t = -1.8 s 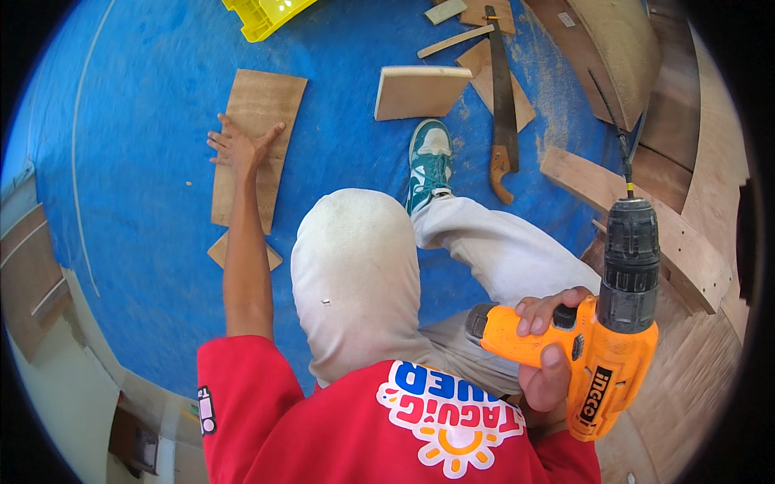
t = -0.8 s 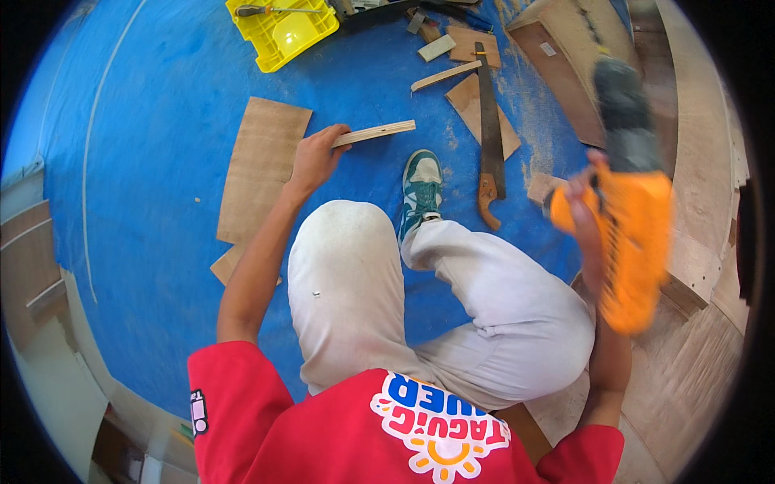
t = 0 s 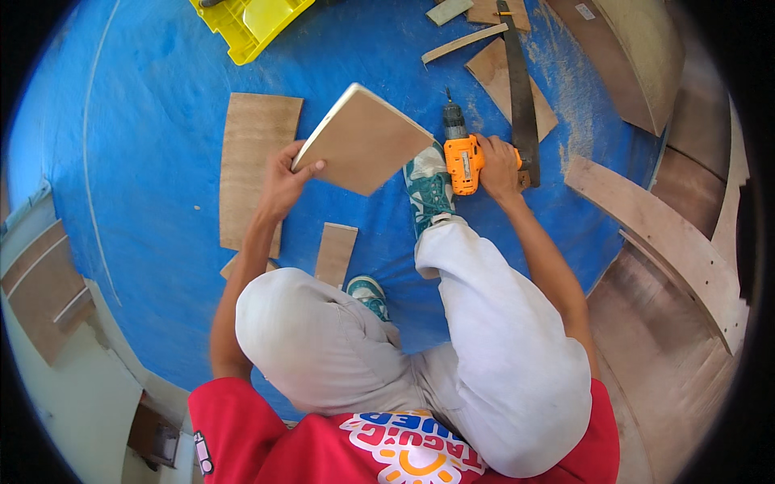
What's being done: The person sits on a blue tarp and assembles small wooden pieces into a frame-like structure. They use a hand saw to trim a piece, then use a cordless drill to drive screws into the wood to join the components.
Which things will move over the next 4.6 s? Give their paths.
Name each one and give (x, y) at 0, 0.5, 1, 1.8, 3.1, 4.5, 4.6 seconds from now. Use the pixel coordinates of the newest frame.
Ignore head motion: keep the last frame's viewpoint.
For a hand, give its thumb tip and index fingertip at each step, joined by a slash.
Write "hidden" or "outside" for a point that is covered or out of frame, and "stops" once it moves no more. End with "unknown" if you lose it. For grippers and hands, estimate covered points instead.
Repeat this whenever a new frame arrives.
small square plywood piece: (361, 140) (357, 150) (339, 105) (363, 102) (367, 90) (361, 89) (360, 90)
long rectangular plywood board: (256, 169) (256, 169) (256, 169) (275, 175) (317, 197) stops
left hand: (326, 162)/(325, 146) (330, 177)/(337, 161) (252, 156)/(205, 147) (213, 140)/(225, 155) (273, 158)/(274, 180) stops
right hand: (484, 154)/(477, 134) (458, 162)/(456, 121) (374, 132)/(377, 118) (370, 134)/(361, 108) (377, 157)/(364, 131) stops

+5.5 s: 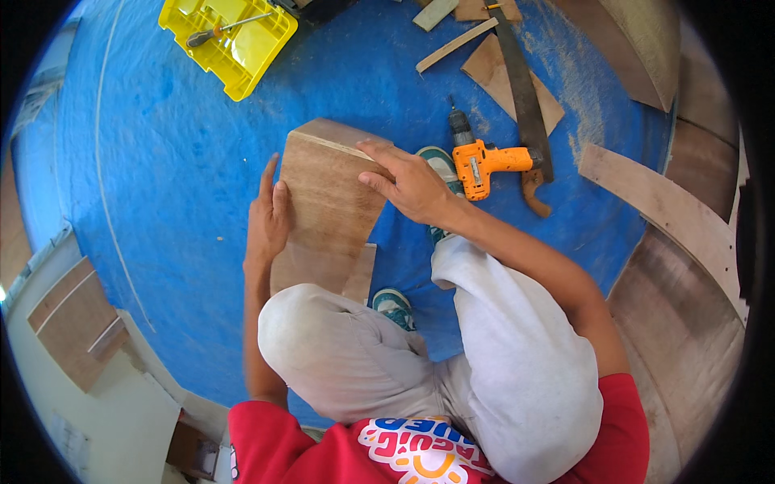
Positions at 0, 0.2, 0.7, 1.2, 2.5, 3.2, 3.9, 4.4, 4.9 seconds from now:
small square plywood piece: (339, 132) (343, 128) (340, 127) (336, 130) (342, 142) (340, 134) (339, 130) (355, 138) (439, 142)
long rectangular plywood board: (327, 212) (326, 203) (324, 205) (330, 213) (329, 219) (322, 216) (318, 212) (308, 204) (330, 37)
left hand: (280, 179)/(281, 165) (284, 164)/(284, 141) (293, 129)/(300, 111) (295, 129)/(304, 114) (290, 154)/(294, 151) (292, 136)/(297, 146) (295, 127)/(302, 122) (304, 112)/(309, 110) (490, 64)/(444, 50)
right hand: (364, 176)/(362, 142) (367, 166)/(365, 136) (368, 159)/(364, 136) (367, 164)/(362, 137) (365, 192)/(365, 155) (370, 169)/(362, 143) (368, 167)/(360, 140) (380, 164)/(358, 118) (414, 148)/(451, 108)

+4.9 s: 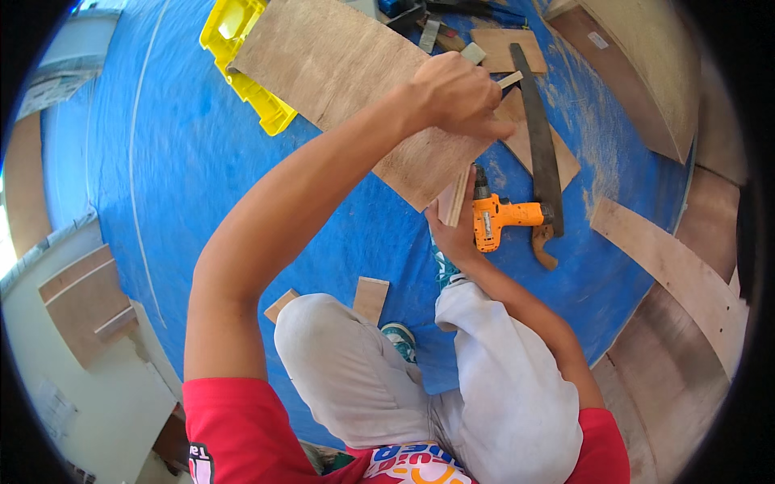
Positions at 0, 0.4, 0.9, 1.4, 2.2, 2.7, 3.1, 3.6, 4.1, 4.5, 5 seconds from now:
small square plywood piece: (455, 196) (419, 196) (417, 193) hidden hidden hidden hidden hidden (488, 106) (416, 160) (423, 158)
long rectangular plywood board: (361, 91) (370, 90) (383, 97) (384, 97) (382, 86) (375, 92) (376, 96) (393, 99) (420, 114) (426, 89) (429, 96)
left hand: (507, 128)/(466, 110) (496, 111)/(468, 98) (461, 133)/(469, 80) (455, 130)/(473, 83) (470, 129)/(477, 90) (317, 112)/(316, 118) (380, 125)/(346, 109) (373, 112)/(344, 95) (424, 193)/(399, 162) (438, 182)/(425, 159) (422, 175)/(415, 156)
right hand: (432, 200)/(469, 165) (407, 177)/(457, 149) (409, 168)/(448, 142) (403, 149)/(455, 126) (490, 93)/(459, 91) (484, 96)/(464, 101) (494, 119)/(464, 120) (496, 107)/(462, 105) (495, 107)/(479, 101) (507, 96)/(487, 90) (503, 98)/(486, 91)

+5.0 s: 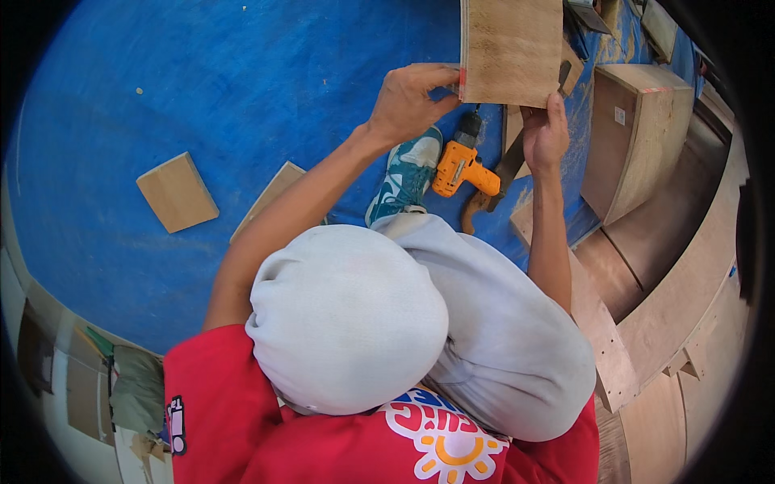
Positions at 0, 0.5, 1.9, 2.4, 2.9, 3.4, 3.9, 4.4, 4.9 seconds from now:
small square plywood piece: (453, 80) (448, 85) (479, 91) (480, 91) (478, 90) (476, 89) (475, 88) hidden hidden
long rectangular plywood board: (511, 42) (509, 45) (515, 22) (511, 23) (504, 19) (503, 15) (513, 18) (519, 12) (519, 12)
left hand: (456, 96)/(466, 76) (461, 103)/(463, 78) (416, 82)/(415, 66) (410, 81)/(409, 62) (398, 78)/(402, 66) (396, 72)/(394, 64) (404, 90)/(397, 73) (338, 87)/(345, 56) (233, 156)/(231, 141)
right hand: (557, 96)/(542, 77) (555, 95)/(540, 75) (517, 94)/(520, 73) (519, 94)/(522, 72) (534, 91)/(519, 80) (536, 92)/(516, 80) (505, 102)/(518, 81) (521, 105)/(526, 94) (520, 16)/(515, 11)

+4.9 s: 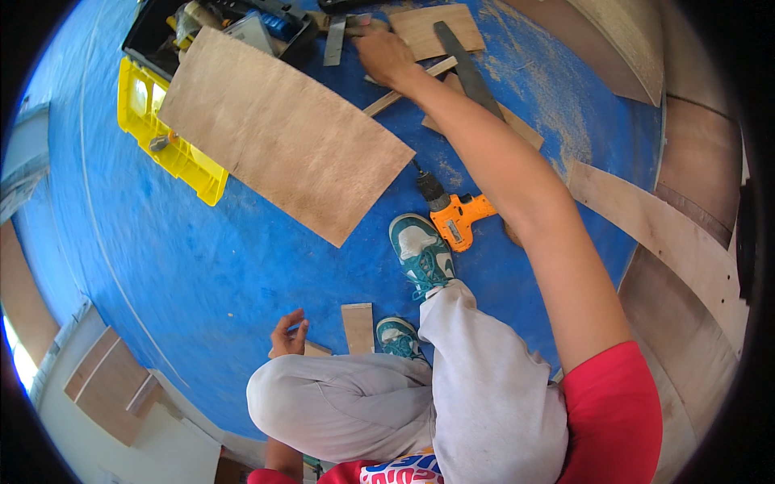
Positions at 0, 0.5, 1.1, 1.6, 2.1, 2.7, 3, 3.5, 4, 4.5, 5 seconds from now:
orange cordless drill: (453, 218) (453, 218) (453, 218) (474, 224) (571, 302) (548, 298) (522, 246) (472, 207) (464, 212) (457, 208) (438, 218)
small black screw: hidden hidden (387, 260) (380, 242) (373, 223) (370, 235) (383, 203) (376, 187) (380, 186) (378, 187) (382, 180)
left hand: (307, 321)/(301, 312) (260, 317)/(258, 312) (380, 256)/(385, 242) (338, 215)/(339, 188) (368, 238)/(376, 220) (370, 245)/(373, 231) (372, 204)/(381, 192) (370, 187)/(375, 178) (375, 186)/(381, 174) (370, 190)/(379, 178) (366, 183)/(379, 169)
right hand: (363, 48)/(359, 47) (370, 49)/(368, 50) (431, 250)/(424, 236) (492, 228)/(482, 198) (555, 347)/(533, 287) (539, 355)/(528, 276) (532, 310)/(524, 249) (504, 271)/(507, 204) (498, 263)/(504, 208) (495, 270)/(504, 208) (486, 283)/(492, 222)

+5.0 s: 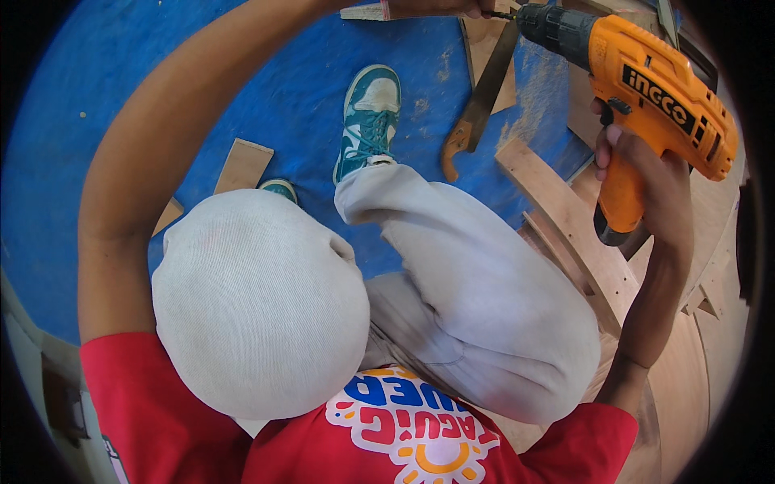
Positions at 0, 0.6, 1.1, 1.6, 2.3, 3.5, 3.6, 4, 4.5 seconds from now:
orange cordless drill: (630, 75) (629, 82) (638, 79) (642, 73) (606, 83) (528, 172) (535, 170) (599, 135) (607, 143)
small square plywood piece: (364, 12) (364, 12) (383, 13) (380, 15) (368, 6) (368, 6) (368, 6) hidden hidden
long rectangular plywood board: (421, 8) (421, 8) outside outside outside outside outside hidden hidden
left hand: (463, 1)/(482, 5) outside outside/(404, 7) (413, 55)/(396, 5) (423, 29)/outside (380, 54)/(381, 50) (388, 74)/(393, 67) (476, 6)/(488, 4) outside
right hand: (609, 135)/(596, 105) (610, 137)/(597, 114) (616, 129)/(602, 109) (627, 122)/(612, 106) (594, 139)/(581, 115) (502, 195)/(508, 171) (506, 192)/(508, 170) (569, 167)/(563, 140) (571, 147)/(555, 119)

